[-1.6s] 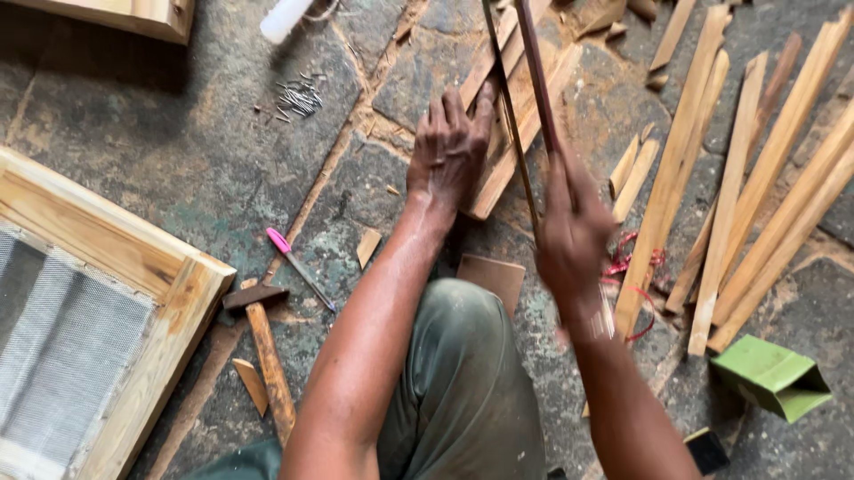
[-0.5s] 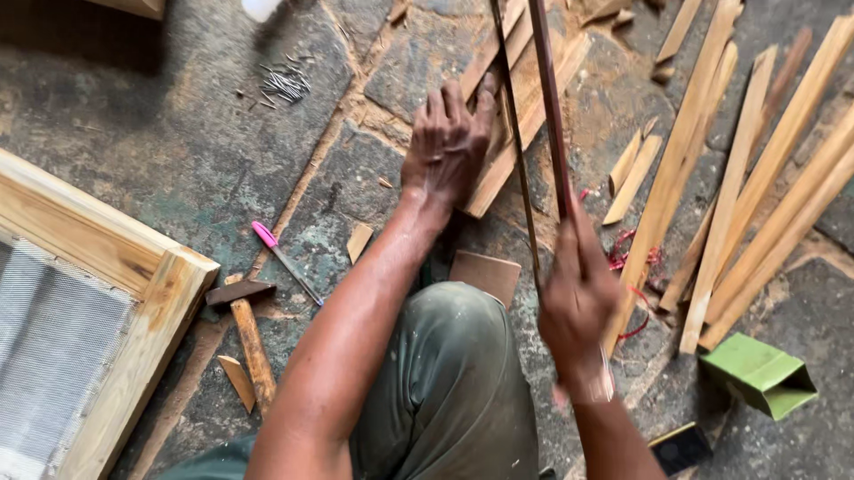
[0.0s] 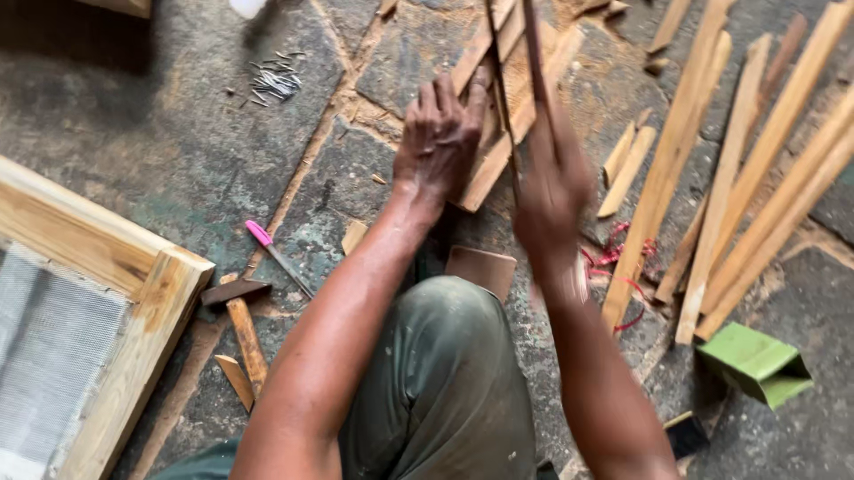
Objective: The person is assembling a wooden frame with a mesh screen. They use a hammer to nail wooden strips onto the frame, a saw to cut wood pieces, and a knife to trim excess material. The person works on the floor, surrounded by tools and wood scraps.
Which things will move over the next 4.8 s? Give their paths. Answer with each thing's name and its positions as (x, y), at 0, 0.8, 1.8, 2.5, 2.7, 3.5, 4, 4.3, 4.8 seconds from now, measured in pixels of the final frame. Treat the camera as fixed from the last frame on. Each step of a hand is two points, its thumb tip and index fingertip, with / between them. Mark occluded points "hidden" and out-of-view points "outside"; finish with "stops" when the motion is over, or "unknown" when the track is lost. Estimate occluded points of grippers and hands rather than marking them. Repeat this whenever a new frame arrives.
hacksaw with dark red frame: (523, 80) (528, 123) (541, 149) stops
short mitered wooden strip: (491, 83) hidden (323, 283) outside outside outside outside outside outside
medium wooden strip with one angled end: (697, 113) (697, 113) (697, 113) (697, 113) (697, 113) (669, 172) (538, 263) (456, 319) (340, 399)
long wooden strip: (654, 193) (654, 193) (639, 213) (688, 193) (592, 192) stops
red ribbon: (622, 256) (622, 256) (622, 256) (609, 270) (606, 269) (601, 263) (577, 289) (558, 339) (450, 434)
left hand: (454, 103)/(474, 66) (453, 96)/(473, 51) (383, 216)/(387, 185) outside/(428, 475) outside/(425, 469) outside/(374, 475) outside outside outside
right hand: (541, 115)/(546, 75) (550, 149)/(550, 112) (604, 239)/(630, 233) (653, 257)/(657, 247) (646, 247)/(646, 239) (606, 260)/(645, 260) (520, 230)/(527, 225) (332, 278)/(340, 265) (447, 444)/(411, 425)

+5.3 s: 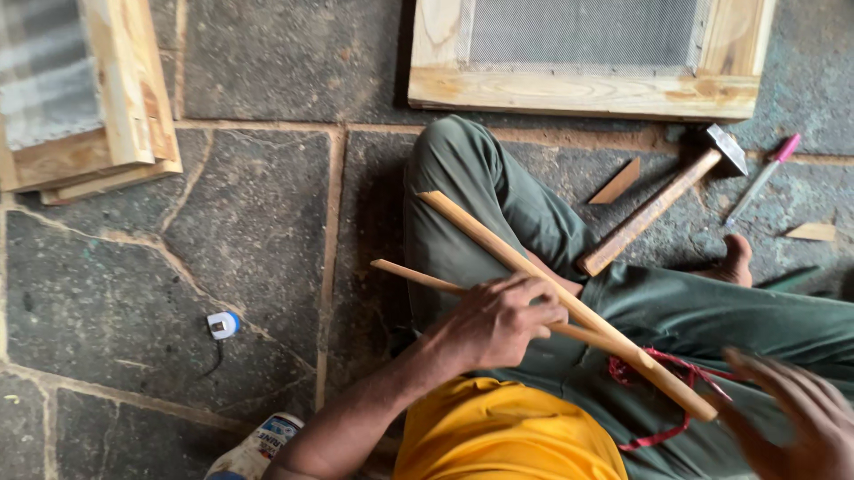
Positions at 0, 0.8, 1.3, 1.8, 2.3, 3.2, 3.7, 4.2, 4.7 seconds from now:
short mitered wooden strip: (507, 307) (509, 286) (528, 284) (514, 271) (518, 306) (531, 298) (535, 216) (601, 94) (785, 154)
medium wooden strip with one angled end: (567, 304) (559, 284) (619, 263) (603, 294) (713, 306) (715, 326) (758, 333) outside outside
red ribbon: (663, 387) (829, 426) outside stops
left hand: (549, 330)/(559, 316) (559, 299)/(580, 299) (476, 210)/(428, 187) (438, 222)/(421, 198) (521, 307)/(528, 268) (520, 301)/(541, 283) (515, 221)/(514, 206) (603, 158)/(599, 127) (748, 195)/(740, 175)

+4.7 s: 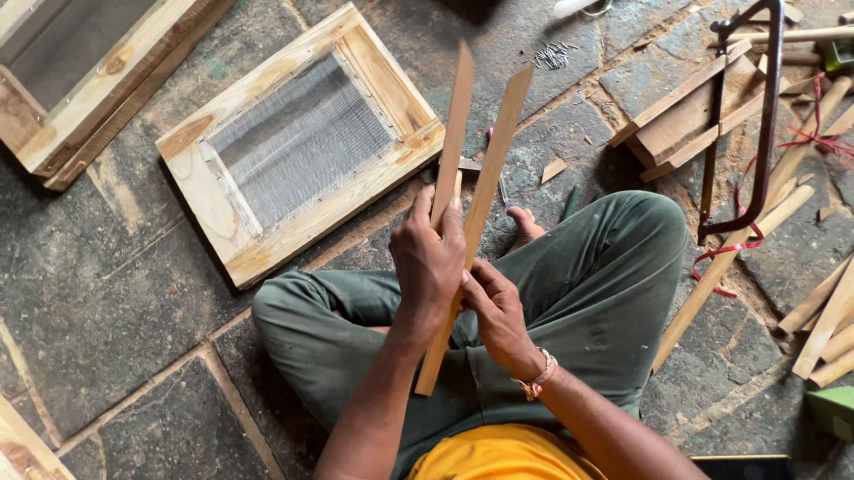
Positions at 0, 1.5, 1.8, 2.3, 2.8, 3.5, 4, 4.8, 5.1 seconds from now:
short mitered wooden strip: (447, 167) (531, 348) (522, 326) (511, 323) (509, 329) (518, 329) stops
medium wooden strip with one angled end: (474, 227) (502, 347) (499, 328) (493, 326) (488, 332) (497, 330) stops
left hand: (451, 201)/(442, 191) (489, 369)/(494, 329) (474, 351)/(475, 313) (467, 347)/(465, 311) (467, 343)/(459, 309) (486, 340)/(480, 310) (485, 345)/(485, 315) (461, 352)/(465, 320) (475, 345)/(472, 315)
right hand: (463, 276)/(449, 267) (606, 367)/(629, 335) (581, 339)/(611, 311) (568, 337)/(601, 300) (567, 342)/(587, 315) (591, 344)/(617, 316) (591, 341)/(616, 310) (573, 352)/(581, 304) (582, 349)/(601, 311)

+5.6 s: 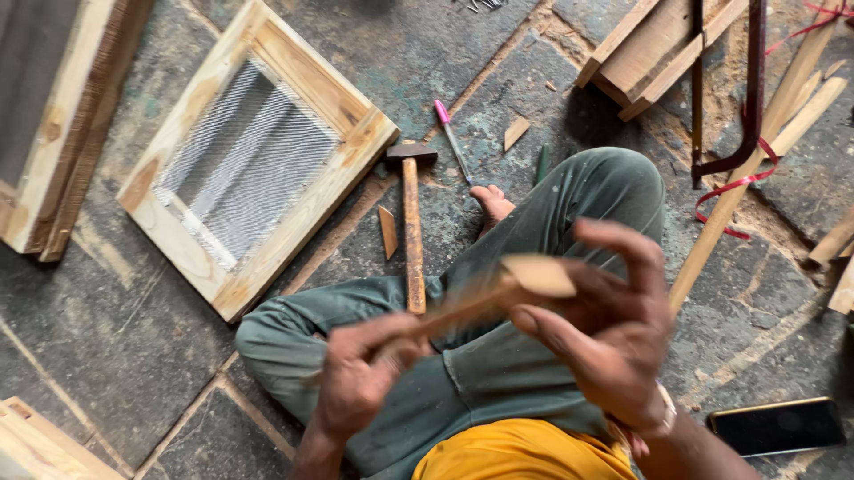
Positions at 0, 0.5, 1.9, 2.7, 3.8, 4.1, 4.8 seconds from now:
hacksaw with dark red frame: (727, 64) (727, 64) (727, 64) (727, 64) (727, 64) (727, 64) (731, 43)
short mitered wooden strip: (454, 313) (236, 275) (409, 349) (411, 351) (348, 303) (398, 242) (398, 242)
medium wooden strip with one angled end: (434, 324) (329, 293) (444, 325) (447, 328) (422, 332) (424, 330) (485, 159)
pen with pink cap: (452, 141) (452, 141) (454, 128) (523, 326) (525, 276) (528, 268) (496, 184)
left hand: (403, 339)/(414, 330) (260, 288)/(264, 261) (437, 336)/(442, 323) (436, 344)/(436, 318) (382, 286)/(381, 280) (407, 294)/(395, 272) (483, 190)/(480, 140)
right hand: (520, 313)/(568, 236) (365, 312)/(353, 288) (462, 137)/(467, 130) (510, 313)/(511, 299) (527, 292)/(509, 274) (520, 282)/(505, 259) (720, 61)/(792, 24)

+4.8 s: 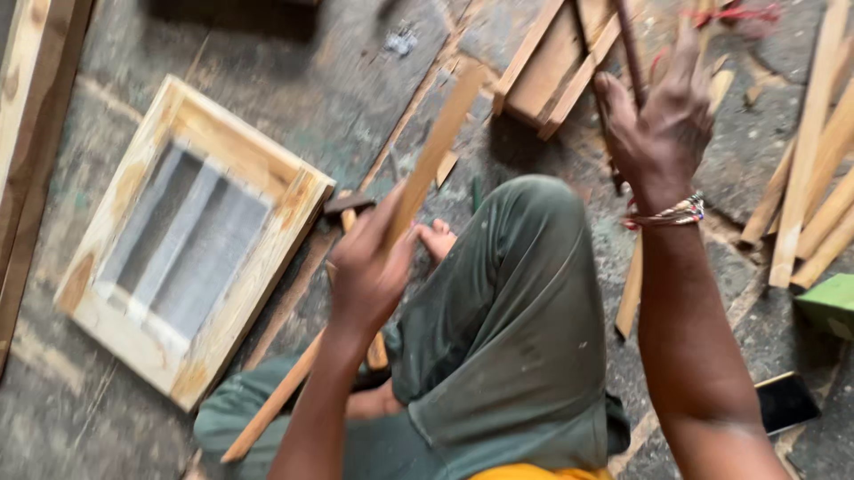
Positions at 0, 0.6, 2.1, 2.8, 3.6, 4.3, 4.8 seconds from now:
hacksaw with dark red frame: (614, 60) (625, 14) (632, 6) (619, 13) (620, 13) (618, 20) (616, 21)
medium wooden strip with one angled end: (407, 207) (521, 93) (516, 87) (520, 88) (520, 97) stops
pen with pink cap: (431, 225) (403, 173) stops
left hand: (413, 237)/(398, 191) (523, 95)/(540, 58) (554, 51)/(557, 21) (552, 49)/(565, 13) (560, 50)/(568, 13) (553, 50)/(567, 12) (560, 48)/(568, 14)
right hand: (609, 77)/(662, 37) (625, 117)/(624, 103) (613, 157)/(630, 129) (638, 119)/(643, 91) (647, 112)/(656, 80) (650, 101)/(658, 72) (645, 99)/(657, 68)

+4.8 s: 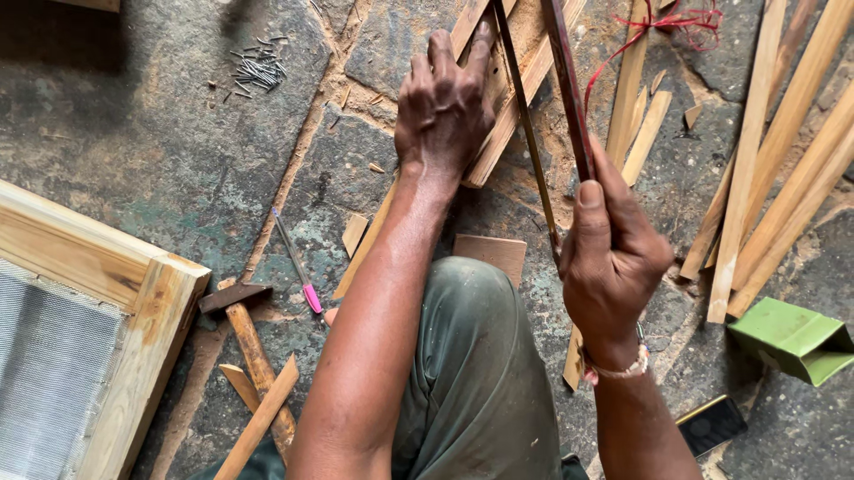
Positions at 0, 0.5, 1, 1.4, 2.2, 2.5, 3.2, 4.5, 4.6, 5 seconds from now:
right hand: (588, 192)/(600, 149) (592, 204)/(602, 164) (584, 182)/(589, 142) (581, 172)/(586, 132) (576, 192)/(588, 152) (596, 179)/(603, 138) (596, 179)/(601, 141) (585, 177)/(591, 140) (590, 184)/(596, 147) (593, 192)/(593, 156)

